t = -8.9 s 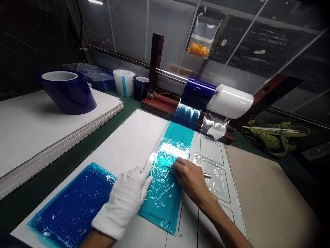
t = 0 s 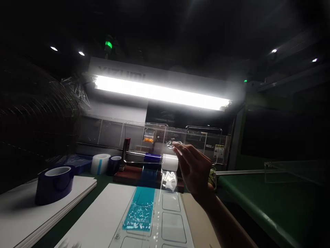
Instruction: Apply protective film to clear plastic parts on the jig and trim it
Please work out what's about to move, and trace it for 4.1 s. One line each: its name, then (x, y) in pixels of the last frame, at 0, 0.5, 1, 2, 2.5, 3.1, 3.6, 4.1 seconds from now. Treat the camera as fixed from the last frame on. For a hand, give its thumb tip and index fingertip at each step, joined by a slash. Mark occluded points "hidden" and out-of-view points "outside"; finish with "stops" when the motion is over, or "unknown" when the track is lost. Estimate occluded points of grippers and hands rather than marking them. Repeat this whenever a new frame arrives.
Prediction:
clear plastic panel: (146, 143) (150, 172) (139, 247) (145, 234) outside outside outside outside
clear plastic panel with sprue: (204, 146) (196, 177) (199, 227) (186, 237) outside outside outside outside
right hand: (175, 151)/(170, 149) (179, 179)/(174, 174) (185, 241)/(179, 232) outside/(188, 234) outside/(185, 207) outside/(176, 223) outside/(173, 212) outside/(196, 236)

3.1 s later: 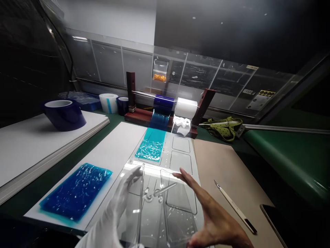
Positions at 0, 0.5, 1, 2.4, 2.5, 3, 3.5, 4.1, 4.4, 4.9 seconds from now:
slim metal trimming knife: (235, 207) hidden hidden (222, 218) (216, 228) outside outside outside outside (247, 226)
clear plastic panel: (130, 205) (146, 215) (150, 217) (162, 219) (165, 224) (177, 245) outside outside outside (182, 226)
clear plastic panel with sprue: (180, 212) (187, 218) (204, 220) (206, 160) stops
left hand: (143, 207)/(143, 172) (139, 197)/(145, 169) (136, 245)/(154, 176) (160, 216)/(167, 183) (159, 216)/(171, 186) (170, 238)/(188, 202) (181, 239)/(204, 209) (194, 231)/(207, 215) outside/(213, 207) outside/(183, 194)
right hand: (188, 245)/(188, 170) (196, 213)/(186, 165) outside/(210, 185) (221, 206)/(214, 212) (217, 221)/(208, 231) outside unknown

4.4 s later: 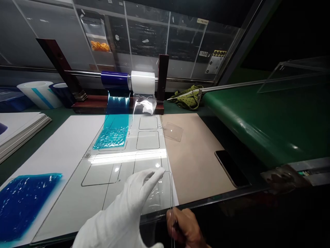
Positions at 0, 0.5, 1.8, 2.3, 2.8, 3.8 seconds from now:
slim metal trimming knife: (176, 223) (201, 172) (197, 162) stops
clear plastic panel: (158, 205) (139, 196) (146, 165) stops
clear plastic panel with sprue: (174, 132) (174, 132) (174, 132) (174, 132) (170, 128) (152, 197)
left hand: (154, 208)/(162, 170) (137, 227)/(133, 169) (27, 196)/(87, 169) (39, 190)/(90, 167) unknown
right hand: outside/(174, 239) (182, 170)/(188, 164) (150, 170)/(141, 142) (153, 140)/(158, 124) (160, 119)/(160, 125) (155, 180)/(152, 187)

